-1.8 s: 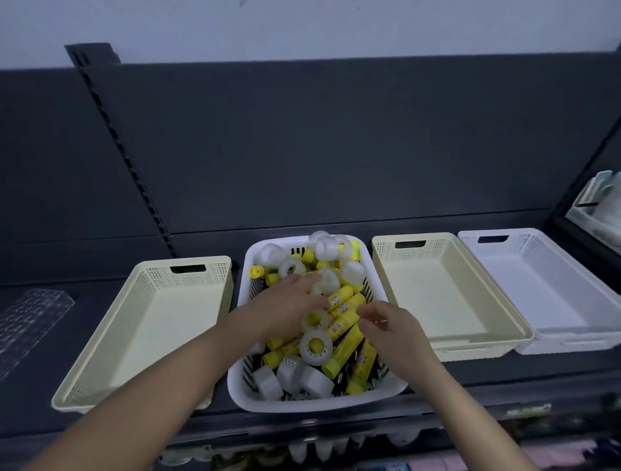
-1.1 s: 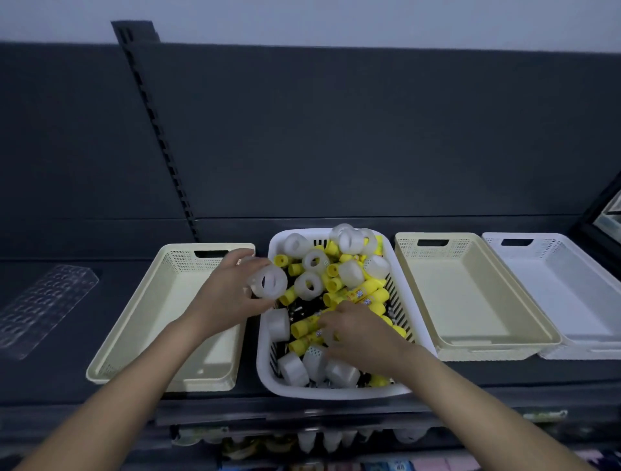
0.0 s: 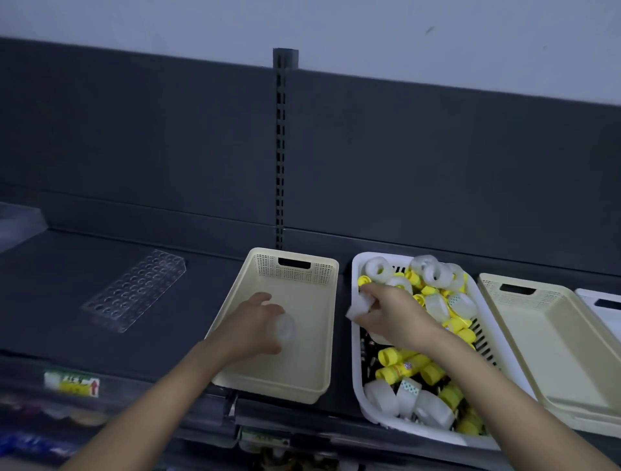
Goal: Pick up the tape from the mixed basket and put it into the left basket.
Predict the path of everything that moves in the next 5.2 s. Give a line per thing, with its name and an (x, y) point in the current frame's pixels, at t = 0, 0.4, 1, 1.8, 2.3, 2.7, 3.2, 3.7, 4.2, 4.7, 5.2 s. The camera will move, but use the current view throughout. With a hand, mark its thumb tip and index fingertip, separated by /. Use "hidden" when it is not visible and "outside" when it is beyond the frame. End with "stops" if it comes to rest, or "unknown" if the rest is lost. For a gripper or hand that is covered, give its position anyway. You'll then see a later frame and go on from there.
clear tape roll: (281, 328) (255, 288) stops
clear tape roll: (360, 306) (282, 308) (288, 316) (295, 327) stops
clear tape roll: (392, 312) (392, 312) (392, 312) (399, 307) (409, 287) (404, 288) (390, 282) (307, 287) (274, 301) (267, 313) (267, 313)
clear tape roll: (462, 306) (462, 306) (462, 306) (446, 292) (449, 305) (450, 305) (447, 302) (353, 285) (305, 303) (309, 306) (309, 306)
left hand: (282, 346)/(287, 305) (268, 335)/(265, 293) (361, 322)/(356, 284) (397, 311)/(408, 299) (402, 291)/(409, 276) (410, 292)/(405, 277) (392, 290)/(395, 261) (305, 296)/(307, 274) (275, 310)/(280, 277) (406, 321)/(409, 290) (444, 346)/(445, 336)
right hand: (359, 310)/(370, 312) (279, 312)/(287, 300) (413, 293)/(413, 285) (456, 299)/(445, 272) (472, 310)/(451, 294) (471, 304)/(448, 284) (460, 305)/(456, 297) (347, 290)/(349, 268) (301, 297)/(303, 276) (448, 318)/(440, 303) (500, 327)/(484, 310)

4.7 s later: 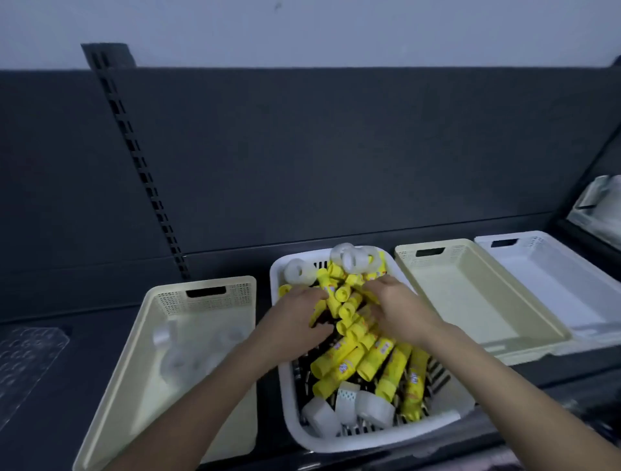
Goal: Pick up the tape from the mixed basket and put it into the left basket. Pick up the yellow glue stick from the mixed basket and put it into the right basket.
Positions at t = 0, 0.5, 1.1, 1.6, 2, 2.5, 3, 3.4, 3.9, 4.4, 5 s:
bunch of yellow glue sticks: hidden hidden (351, 313) (318, 284) (305, 276) (376, 254) (429, 285) (433, 296) stops
bunch of yellow glue sticks: (385, 363) (385, 363) (385, 363) (371, 367) (375, 352) (459, 269) (466, 287) (459, 296) (463, 287) stops
bunch of yellow glue sticks: (336, 365) (336, 365) (336, 365) (336, 365) (336, 365) (336, 365) (336, 365) (336, 365) (336, 365) (336, 366) (332, 328)
left hand: (332, 323)/(329, 288) (376, 333)/(374, 323) (341, 322)/(342, 318) (331, 300)/(323, 306) (321, 283)/(321, 297) (400, 249)/(396, 268) (449, 279)/(439, 275) (451, 288)/(443, 281) (373, 302)/(352, 272) (341, 334)/(323, 302) (324, 353)/(311, 302)
right hand: (372, 305)/(363, 292) (420, 299)/(404, 286) (406, 364)/(376, 294) (394, 357)/(355, 325) (389, 335)/(363, 325) (448, 268)/(451, 260) (468, 285)/(465, 278) (463, 285)/(462, 283) (408, 286)/(400, 277) (387, 350)/(366, 348) (395, 344)/(364, 341)

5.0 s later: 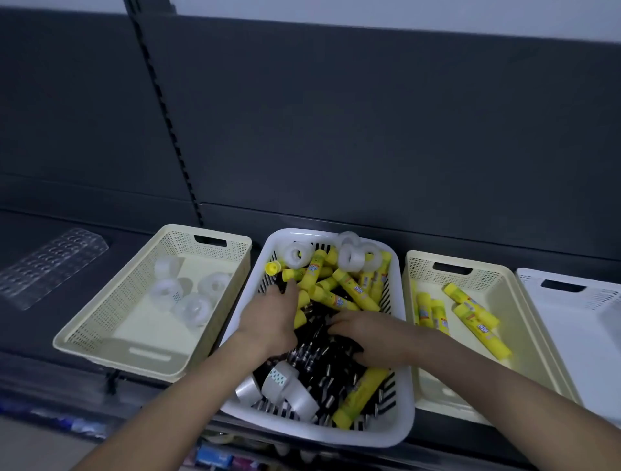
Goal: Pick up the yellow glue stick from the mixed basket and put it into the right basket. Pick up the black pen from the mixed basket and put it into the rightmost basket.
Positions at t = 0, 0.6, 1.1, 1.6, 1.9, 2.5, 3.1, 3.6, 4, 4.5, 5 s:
bunch of yellow glue sticks: (299, 310) (257, 297) (279, 307) (313, 325) (267, 292) (221, 299) (216, 285) (208, 260) (287, 249) (456, 264) (467, 311)
black pen: hidden (291, 287) (332, 281) (379, 299) (339, 304) hidden hidden hidden hidden hidden hidden
bunch of black pens: hidden hidden hidden hidden hidden (273, 338) (279, 321) (293, 274) (402, 244) outside outside
left hand: (284, 330)/(290, 278) (272, 308)/(260, 284) (296, 319)/(276, 306) (290, 333)/(302, 300) (276, 305)/(258, 281) (236, 309)/(216, 297) (232, 293)/(213, 278) (227, 267)/(212, 257) (308, 261)/(291, 252) (481, 279)/(458, 265) (480, 317)/(459, 302)
right hand: (356, 348)/(328, 334) (323, 334)/(312, 324) (340, 266)/(335, 275) (362, 281)/(360, 288) (336, 315)/(332, 318) (290, 332)/(259, 314) (297, 318)/(279, 306) (308, 276)/(306, 269) (382, 239)/(395, 238) (573, 242)/(604, 243) (619, 317)/outside

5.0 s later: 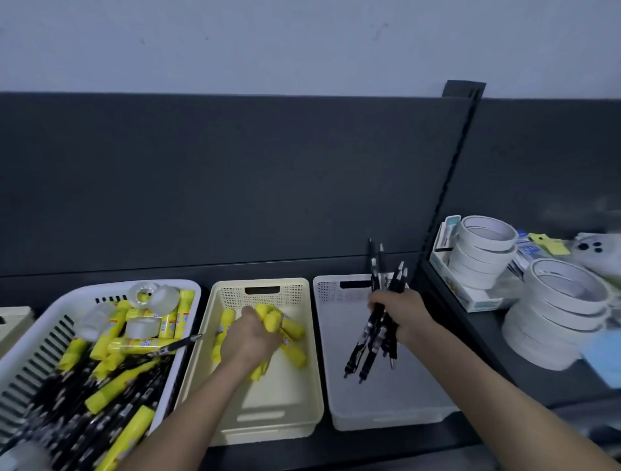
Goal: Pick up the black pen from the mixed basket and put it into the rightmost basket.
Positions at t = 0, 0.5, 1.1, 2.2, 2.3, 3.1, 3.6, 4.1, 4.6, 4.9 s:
bunch of yellow glue sticks: (267, 328) (270, 326) (262, 351) stops
bunch of black pens: (380, 316) (366, 347) (352, 361) stops
bunch of black pens: hidden hidden hidden hidden hidden hidden (56, 454) (57, 449) (47, 437) (5, 416)
left hand: (274, 332)/(255, 322) (286, 332)/(264, 318) (271, 323)/(245, 293) (33, 373)/(39, 363) (37, 396)/(42, 380) outside/(51, 464) outside/(17, 362) outside outside outside
right hand: (368, 302)/(371, 301) (351, 339)/(352, 336) (321, 305)/(324, 286) (114, 396)/(102, 385) (113, 415)/(97, 403) (112, 419)/(97, 412) (96, 427)/(71, 421) (69, 446)/(36, 421) (61, 439)/(54, 422) (14, 417)/(16, 403)

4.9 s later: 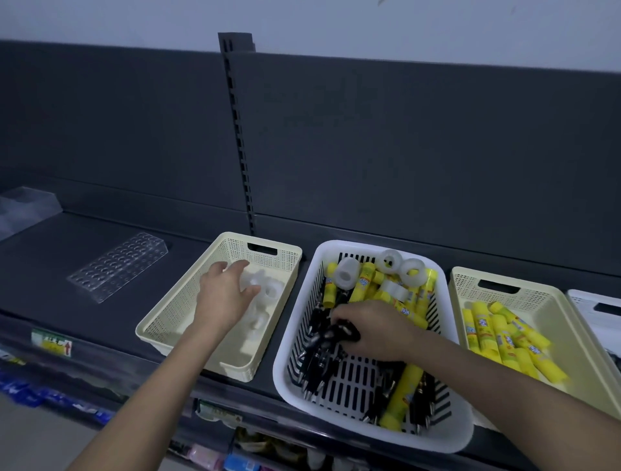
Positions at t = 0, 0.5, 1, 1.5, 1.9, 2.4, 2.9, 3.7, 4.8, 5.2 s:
bunch of black pens: (335, 336) (389, 274) (507, 311) outside outside outside stops
bunch of yellow glue sticks: hidden hidden hidden hidden hidden hidden hidden (365, 286) (380, 305) (374, 298)
bunch of yellow glue sticks: hidden hidden hidden hidden hidden hidden (410, 315) (381, 314) (418, 309) (418, 310)
left hand: (255, 283)/(244, 261) (310, 273)/(304, 248) (427, 295)/(423, 266) (561, 327)/(557, 290) (573, 334)/(564, 300) (523, 325)/(515, 293) (394, 302)/(389, 272) (355, 314)/(362, 295) (383, 322)/(372, 292) (368, 308)/(364, 299)
right hand: (337, 339)/(333, 328) (379, 262)/(383, 267) (508, 279)/(505, 281) outside outside (576, 317)/(576, 292) (440, 308)/(437, 295) (403, 327)/(391, 307) (414, 327)/(416, 317) (414, 327)/(417, 321)

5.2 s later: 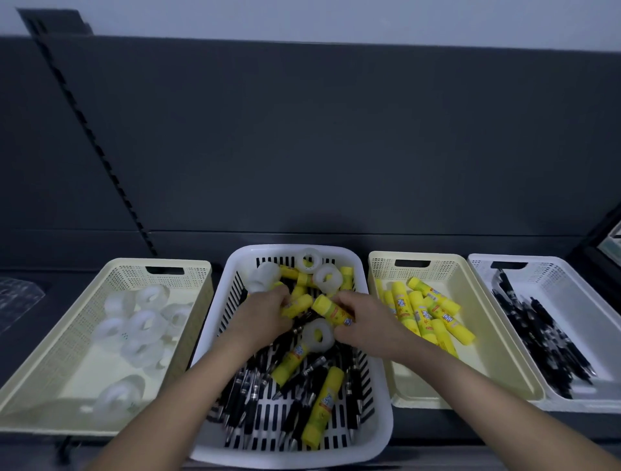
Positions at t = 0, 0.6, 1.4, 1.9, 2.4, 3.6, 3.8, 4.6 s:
bunch of yellow glue sticks: (292, 304) (256, 273) (351, 262) (392, 263) (417, 288) hidden hidden hidden
bunch of yellow glue sticks: (332, 311) (283, 337) (405, 294) (442, 295) (452, 300) (459, 323) stops
clear tape roll: (317, 335) (344, 331) (378, 325) (352, 366) (352, 366) (226, 298) (166, 297) (138, 307)
left hand: (288, 315)/(282, 307) (253, 281)/(244, 249) (347, 270)/(356, 247) (388, 268)/(386, 249) (422, 303)/(425, 276) (227, 309)/(231, 273) (166, 305)/(161, 272) (286, 376)/(267, 328)
right hand: (332, 328)/(334, 321) (289, 345)/(290, 348) (391, 272)/(392, 278) (426, 277)/(425, 280) (456, 288)/(450, 278) (272, 323)/(267, 317) (252, 324)/(250, 323) (317, 321)/(315, 317)

